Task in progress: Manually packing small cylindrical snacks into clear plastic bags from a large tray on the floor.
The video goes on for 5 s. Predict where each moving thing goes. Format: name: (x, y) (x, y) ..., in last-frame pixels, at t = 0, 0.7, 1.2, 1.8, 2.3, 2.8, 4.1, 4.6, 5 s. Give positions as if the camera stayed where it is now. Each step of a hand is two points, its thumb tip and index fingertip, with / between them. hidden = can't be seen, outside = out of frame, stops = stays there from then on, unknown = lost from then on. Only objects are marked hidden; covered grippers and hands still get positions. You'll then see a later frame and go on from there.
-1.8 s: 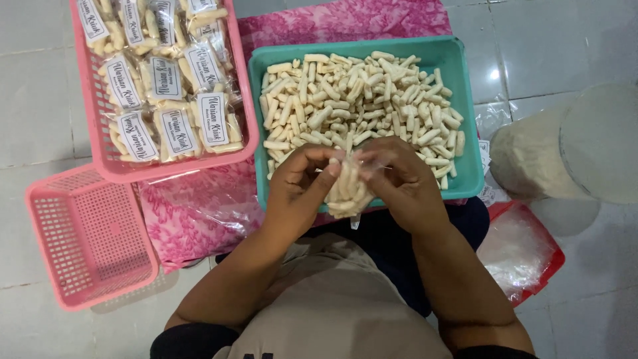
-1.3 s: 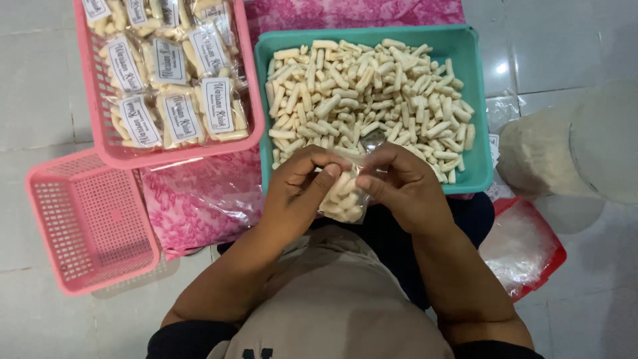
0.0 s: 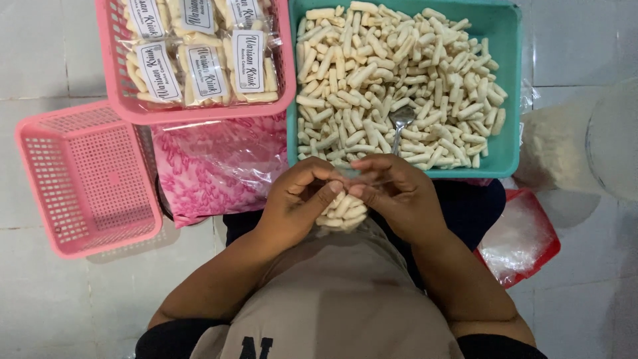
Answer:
clear bag filled with snacks: (343, 206) (355, 206) (368, 220) (374, 228) (352, 206) (359, 215) (337, 205) (339, 205) (343, 206)
white printed paper label: hidden hidden hidden hidden hidden hidden (524, 154) (518, 155) (535, 141)
left hand: (339, 183)/(339, 182) (351, 195)/(343, 166) (362, 214)/(357, 169) (378, 236)/(388, 219) (366, 230)/(367, 203) (369, 243)/(370, 218) (339, 235)/(346, 208) (342, 235)/(347, 210) (346, 236)/(355, 206)
right hand: (354, 193)/(358, 168) (358, 200)/(365, 171) (387, 203)/(389, 194) (399, 212)/(404, 205) (460, 175)/(461, 171) (418, 183)/(424, 169) (507, 152)/(524, 140) (519, 150)/(522, 145) (557, 151)/(560, 147)

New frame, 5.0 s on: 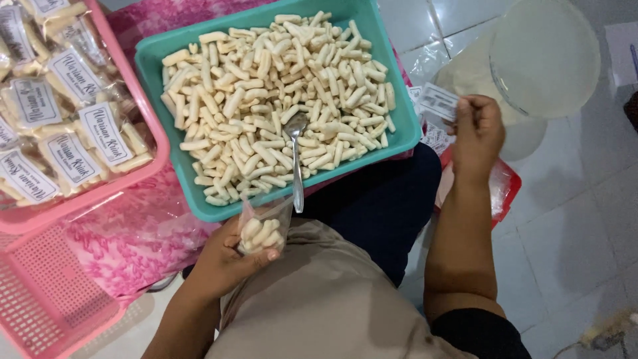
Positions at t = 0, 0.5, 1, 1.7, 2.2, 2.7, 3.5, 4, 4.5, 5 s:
clear bag filled with snacks: (262, 230) (258, 237) (256, 242) (252, 241) (255, 237) (253, 239) (255, 237) (258, 235) (264, 250) (264, 251)
white printed paper label: (439, 102) (346, 171) (274, 215) (276, 215) (265, 230) (260, 244) (264, 244) (267, 251) (272, 260) (272, 264)
left hand: (273, 259)/(275, 226) (268, 266)/(274, 222) (260, 272)/(268, 228) (259, 270)/(261, 217) (257, 266)/(262, 218) (260, 269)/(262, 216) (266, 257)/(266, 221) (273, 259)/(260, 221) (252, 266)/(245, 243) (237, 258)/(235, 254)
right hand: (461, 105)/(463, 100) (370, 152)/(368, 141) (288, 194)/(277, 188) (279, 216)/(275, 207) (274, 222)/(266, 208) (269, 226)/(266, 214) (286, 236)/(277, 210) (283, 229)/(280, 225) (291, 234)/(286, 228) (294, 237)/(289, 230)

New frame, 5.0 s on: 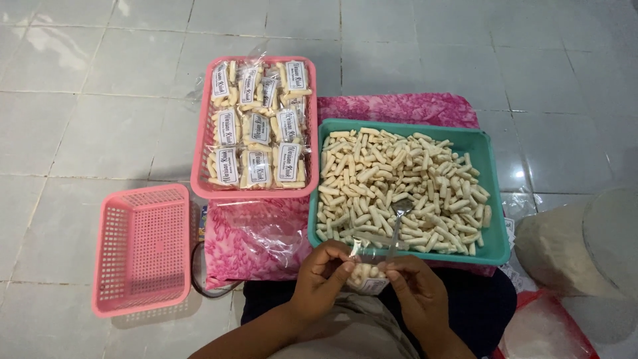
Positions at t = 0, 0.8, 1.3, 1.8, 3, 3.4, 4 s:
clear bag filled with snacks: (367, 273) (363, 276) (356, 283) (351, 258) (286, 110) (271, 74) (279, 85)
white printed paper label: (371, 285) (364, 288) (358, 290) hidden hidden (272, 71) (280, 82)
left hand: (350, 267)/(350, 263) (357, 275)/(358, 272) (345, 269)/(338, 278) (341, 258)/(327, 245) (234, 69)/(225, 67) (262, 54)/(250, 45) (274, 67)/(269, 54)
right hand: (390, 274)/(386, 268) (377, 291)/(372, 277) (371, 282)/(371, 269) (370, 259)/(369, 259) (401, 246)/(405, 233) (398, 247)/(402, 236) (398, 250)/(401, 239)

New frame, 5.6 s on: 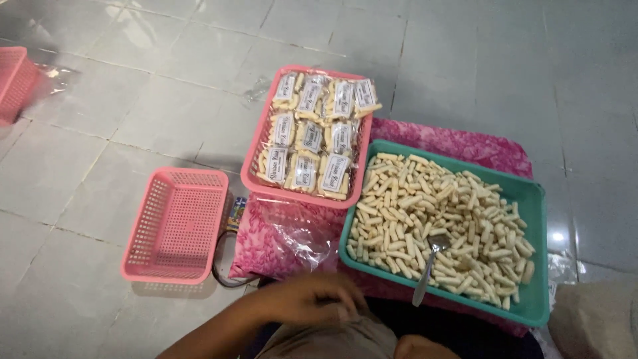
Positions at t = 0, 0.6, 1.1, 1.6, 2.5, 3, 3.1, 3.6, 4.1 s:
empty clear plastic bag: (299, 239) (299, 239) (286, 190) (270, 185) (380, 292) (378, 299) (378, 298) (372, 303) (369, 306)
left hand: (342, 321)/(349, 317) (315, 226)/(315, 199) (276, 186)/(259, 165) (268, 183)/(259, 185) (372, 292)/(371, 288) (372, 292)/(377, 289) (371, 292)/(374, 288) (369, 300)/(361, 303) (368, 306)/(361, 303)
right hand: (405, 355)/outside (405, 339)/(391, 321) (396, 333)/(383, 316) (385, 331)/(374, 318) (392, 295)/(390, 290) (385, 301)/(385, 295) (385, 300)/(385, 293) (384, 304)/(382, 304) (374, 320)/(374, 307)

